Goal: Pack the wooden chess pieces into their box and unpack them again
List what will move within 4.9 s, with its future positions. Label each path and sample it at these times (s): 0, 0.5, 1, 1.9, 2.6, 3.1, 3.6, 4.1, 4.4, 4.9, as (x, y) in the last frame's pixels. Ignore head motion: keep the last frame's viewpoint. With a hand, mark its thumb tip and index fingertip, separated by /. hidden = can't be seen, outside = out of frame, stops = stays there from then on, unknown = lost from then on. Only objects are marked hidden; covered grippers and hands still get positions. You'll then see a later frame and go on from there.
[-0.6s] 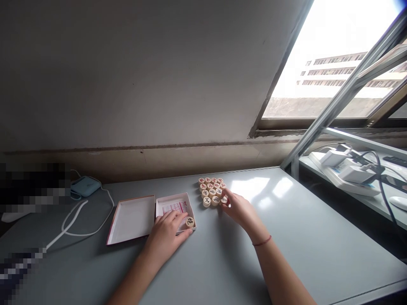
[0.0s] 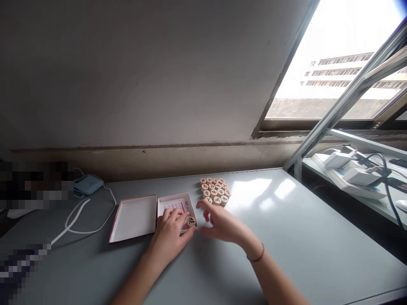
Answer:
white box base: (176, 212) (176, 212) (176, 212) (176, 212) (176, 212) (176, 212) (175, 214) (172, 215) (176, 213) (178, 203)
folded red-lined chessboard sheet: (177, 207) (177, 207) (177, 207) (177, 207) (177, 207) (177, 207) (174, 214) (197, 213) (227, 225) (223, 222)
wooden chess piece, black character: (191, 221) (193, 217) (184, 207) (211, 201) (232, 200) stops
round wooden chess piece: hidden (196, 219) (234, 195) hidden hidden hidden hidden hidden hidden hidden
left hand: (192, 226)/(192, 218) (190, 221)/(192, 221) (183, 210)/(184, 204) (193, 221)/(194, 206) (190, 223)/(195, 211) (170, 207)/(175, 204) (169, 210)/(169, 210) (179, 213)/(182, 203) (170, 229)/(170, 218) (164, 229)/(165, 229)
right hand: (207, 225)/(199, 209) (194, 227)/(191, 220) (231, 196)/(230, 193) (210, 207)/(211, 204) (234, 204)/(234, 199) (225, 197)/(223, 195) (191, 218)/(186, 216) (210, 208)/(204, 206) (234, 222)/(229, 223) (221, 224)/(218, 221)

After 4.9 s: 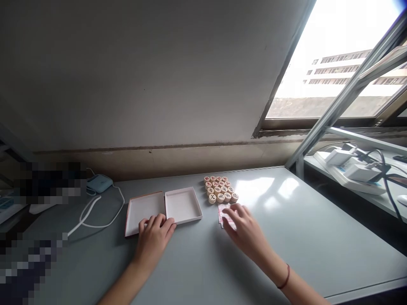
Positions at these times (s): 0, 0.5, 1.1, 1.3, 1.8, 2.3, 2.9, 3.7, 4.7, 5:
white box base: (183, 206) (183, 206) (183, 206) (183, 206) (183, 206) (183, 206) (183, 206) (183, 206) (187, 205) (188, 218)
folded red-lined chessboard sheet: (228, 216) (232, 217) (232, 217) (232, 217) (232, 217) (232, 217) (232, 217) (232, 217) (219, 212) (195, 206)
left hand: (172, 223)/(173, 223) (178, 218)/(178, 213) (188, 237)/(186, 244) (189, 237)/(186, 243) (187, 235)/(184, 242) (187, 234)/(184, 243) (187, 234)/(184, 242) (188, 233)/(184, 242) (181, 223)/(185, 226) (187, 248)/(194, 244)
right hand: (226, 218)/(223, 216) (193, 227)/(196, 231) (197, 227)/(200, 232) (197, 225)/(200, 231) (197, 227)/(202, 234) (197, 227)/(201, 235) (198, 228)/(201, 234) (198, 228)/(202, 234) (230, 222)/(235, 222) (206, 224)/(205, 227)

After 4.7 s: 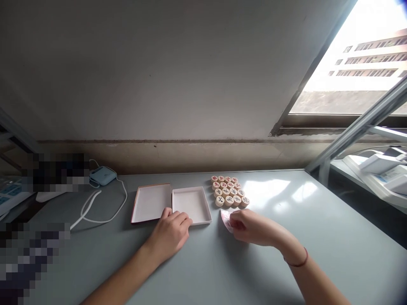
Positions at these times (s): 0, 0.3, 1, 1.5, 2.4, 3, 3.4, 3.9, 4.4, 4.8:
white box base: (191, 206) (192, 221) (194, 227) (198, 229) (198, 233) (195, 234) (194, 234) (198, 234) (195, 236) (195, 236)
folded red-lined chessboard sheet: (227, 219) (202, 213) (188, 228) (190, 235) stops
wooden chess piece, red character: (214, 179) (214, 179) (214, 179) (212, 178) (205, 199) (191, 214) (181, 214) stops
left hand: (183, 225)/(188, 229) (189, 255)/(196, 250) (177, 203)/(180, 205) (179, 207)/(184, 210) (188, 212)/(193, 210) (175, 213)/(179, 209) (169, 208)/(176, 212) (183, 213)/(184, 205) (181, 215)/(183, 215) (185, 219)/(183, 210)
right hand: (239, 230)/(245, 231) (211, 230)/(210, 234) (193, 220)/(188, 219) (214, 181)/(212, 182) (205, 197)/(205, 197) (193, 218)/(185, 212) (187, 216)/(186, 220) (203, 195)/(202, 193) (213, 184)/(212, 179) (215, 190)/(213, 189)

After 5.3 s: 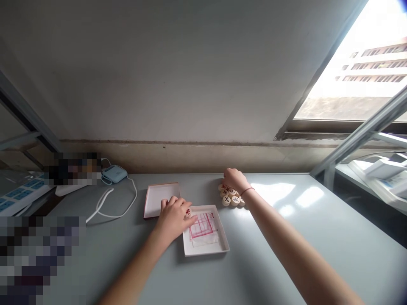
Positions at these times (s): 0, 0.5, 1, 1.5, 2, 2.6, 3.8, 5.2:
wooden chess piece, red character: (226, 176) (200, 201) (209, 204) (196, 212) stops
wooden chess piece, red character: (234, 181) (234, 181) (234, 181) (234, 181) (234, 181) (233, 175) (213, 206) (203, 211)
left hand: (194, 216)/(192, 210) (202, 208)/(201, 193) (198, 213)/(197, 216) (191, 214)/(194, 209) (191, 212)/(193, 209) (200, 209)/(198, 195) (202, 214)/(204, 212) (198, 216)/(200, 205)
right hand: (226, 182)/(225, 180) (197, 199)/(198, 201) (208, 206)/(206, 203) (202, 215)/(196, 216) (214, 192)/(214, 190) (231, 179)/(229, 174) (213, 210)/(211, 204) (238, 176)/(240, 177)

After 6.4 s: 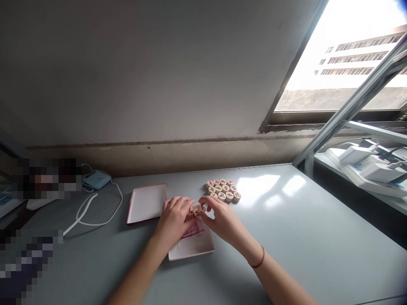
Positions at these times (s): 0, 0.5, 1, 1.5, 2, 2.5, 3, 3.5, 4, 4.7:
wooden chess piece, red character: (210, 183) (210, 183) (208, 182) (185, 201) (193, 208) (189, 215) (187, 218) (178, 224) (174, 224) (172, 223)
left hand: (193, 216)/(195, 204) (192, 217)/(196, 208) (196, 220)/(194, 203) (186, 207)/(187, 192) (169, 229)/(170, 229) (181, 229)/(177, 231) (177, 224)/(182, 223) (158, 215)/(171, 209) (163, 218)/(177, 209) (176, 226)/(181, 212)
right hand: (204, 211)/(198, 207) (201, 214)/(199, 216) (209, 185)/(208, 182) (182, 201)/(183, 198) (190, 209)/(192, 205) (185, 215)/(187, 214) (185, 219)/(185, 217) (184, 233)/(176, 230) (183, 230)/(179, 232) (214, 185)/(214, 183)

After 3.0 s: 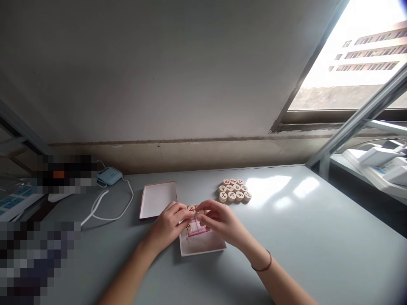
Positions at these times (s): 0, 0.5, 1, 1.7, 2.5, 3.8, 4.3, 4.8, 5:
wooden chess piece, red character: (200, 215) (190, 220) (185, 221) stops
wooden chess piece, red character: (226, 181) (226, 181) (226, 181) (229, 183) (224, 176) (216, 196) (207, 210) (192, 218) (192, 219)
left hand: (188, 220)/(193, 220) (170, 211)/(182, 206) (174, 214)/(187, 206) (187, 222)/(191, 209) (200, 205)/(201, 198) (192, 212)/(192, 213) (190, 221)/(194, 220) (190, 224)/(193, 208) (188, 223)/(194, 209)
right hand: (197, 216)/(197, 214) (195, 230)/(188, 227) (193, 227)/(190, 229) (224, 183)/(224, 182) (224, 183)/(223, 180) (216, 190)/(214, 192) (202, 214)/(199, 210) (195, 222)/(191, 223) (196, 223)/(192, 225)

